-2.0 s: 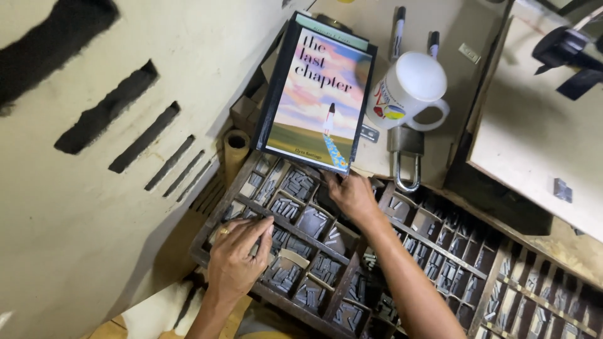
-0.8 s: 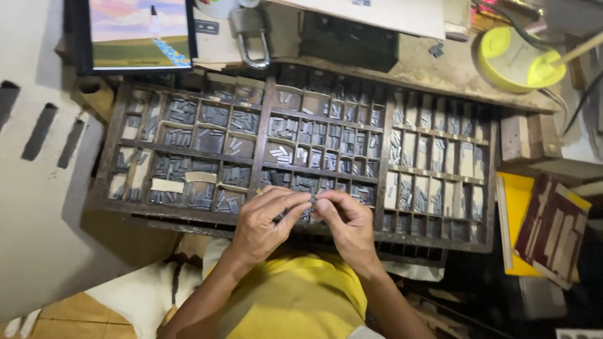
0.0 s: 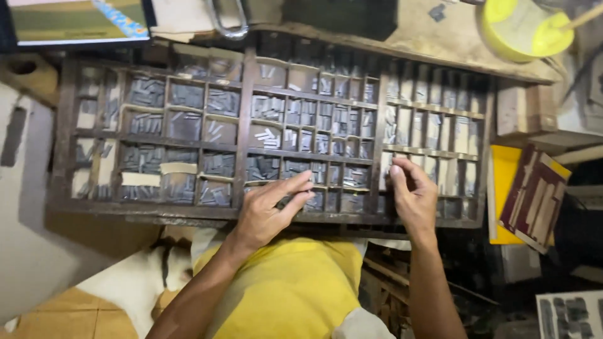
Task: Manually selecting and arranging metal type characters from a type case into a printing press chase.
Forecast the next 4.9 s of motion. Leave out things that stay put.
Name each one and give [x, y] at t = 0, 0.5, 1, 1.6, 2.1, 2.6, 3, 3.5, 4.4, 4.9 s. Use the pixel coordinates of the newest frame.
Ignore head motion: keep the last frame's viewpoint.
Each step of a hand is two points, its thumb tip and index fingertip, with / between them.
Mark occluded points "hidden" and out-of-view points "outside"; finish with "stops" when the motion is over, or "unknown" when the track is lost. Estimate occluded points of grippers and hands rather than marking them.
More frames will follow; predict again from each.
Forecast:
small metal type piece: hidden [400, 164] [394, 186] hidden hidden hidden hidden hidden hidden hidden
left hand: [311, 194]/[314, 173] [309, 193]/[318, 188] [321, 198]/[330, 193] [365, 219]/[386, 210] [337, 199]/[345, 187] [336, 193]/[341, 177] [336, 187]/[335, 168] [337, 192]/[344, 188] [385, 219]/[397, 207] [343, 206]/[355, 198]
right hand: [396, 167]/[395, 158] [401, 176]/[397, 168] [400, 186]/[400, 179] [378, 211]/[371, 209] [472, 151]/[469, 142] [488, 146]/[479, 130] [477, 140]/[474, 131] [431, 176]/[429, 172] [386, 215]/[383, 202] [486, 104]/[475, 91]

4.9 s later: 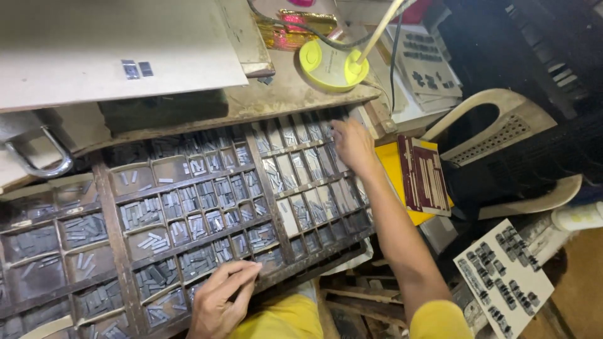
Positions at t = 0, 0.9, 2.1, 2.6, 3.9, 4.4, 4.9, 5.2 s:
small metal type piece: hidden hidden hidden hidden hidden hidden [288, 242] [274, 261]
left hand: [254, 278]/[261, 264] [256, 270]/[259, 256] [287, 271]/[292, 259] [261, 270]/[263, 258] [280, 277]/[277, 261] [258, 271]/[261, 266] [255, 272]/[247, 251] [257, 274]/[250, 252]
right hand: [339, 131]/[328, 124] [340, 167]/[338, 161] [299, 265]/[292, 273] [297, 181]/[295, 186] [286, 266]/[280, 268] [283, 209]/[283, 206] [292, 242]/[288, 234] [276, 266]/[278, 258]

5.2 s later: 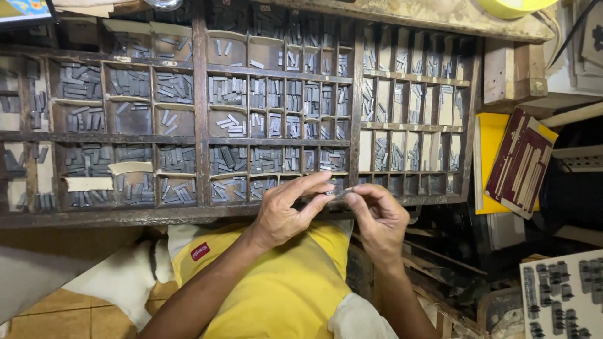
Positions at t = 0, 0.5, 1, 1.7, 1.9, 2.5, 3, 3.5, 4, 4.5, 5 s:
row of metal type: [330, 192] [333, 192] [332, 194] [317, 191] [312, 190] [300, 187] [328, 201] [362, 218] [331, 207] [324, 207] hidden
small metal type piece: hidden hidden hidden hidden hidden hidden [449, 188] [368, 211] hidden hidden hidden
left hand: [330, 196]/[332, 172] [330, 196]/[336, 175] [331, 197]/[334, 172] [318, 201]/[322, 196] [300, 193]/[304, 188] [303, 188]/[300, 175] [345, 219]/[351, 206] [359, 218]/[372, 211] [331, 210]/[335, 194] [327, 210]/[330, 194] [314, 195]/[316, 191]
right hand: [347, 196]/[352, 190] [342, 193]/[344, 190] [344, 202]/[344, 185] [412, 190]/[407, 186] [460, 168]/[450, 164] [459, 164]/[461, 152] [452, 195]/[454, 184] [378, 212]/[376, 209] [347, 213]/[334, 207] [335, 213]/[329, 205] [438, 170]/[433, 164]

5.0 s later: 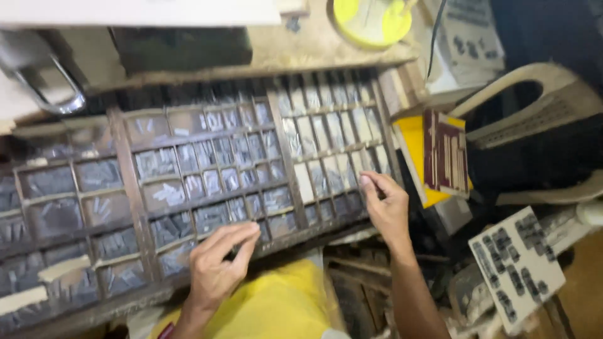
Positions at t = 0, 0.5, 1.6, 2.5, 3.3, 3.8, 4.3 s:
right hand: [365, 179]/[360, 175] [291, 102]/[284, 90] [284, 219]/[282, 213] [276, 232]/[267, 229] [267, 238]/[262, 234] stops

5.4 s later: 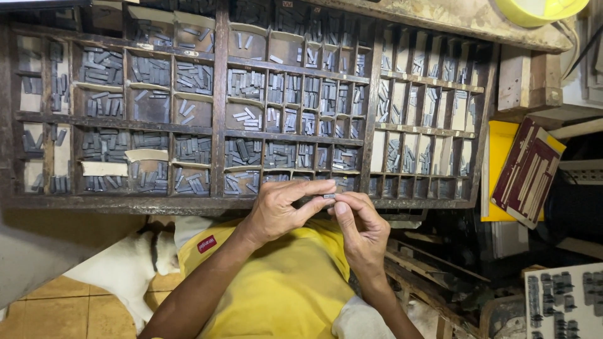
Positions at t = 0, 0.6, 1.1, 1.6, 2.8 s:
row of metal type: [329, 196] hidden hidden outside outside
left hand: [329, 198]/[336, 182] [328, 192]/[332, 165] [317, 188]/[320, 126] outside outside
right hand: [338, 203]/[334, 195] [321, 191]/[322, 183] [316, 154]/[311, 154] outside outside

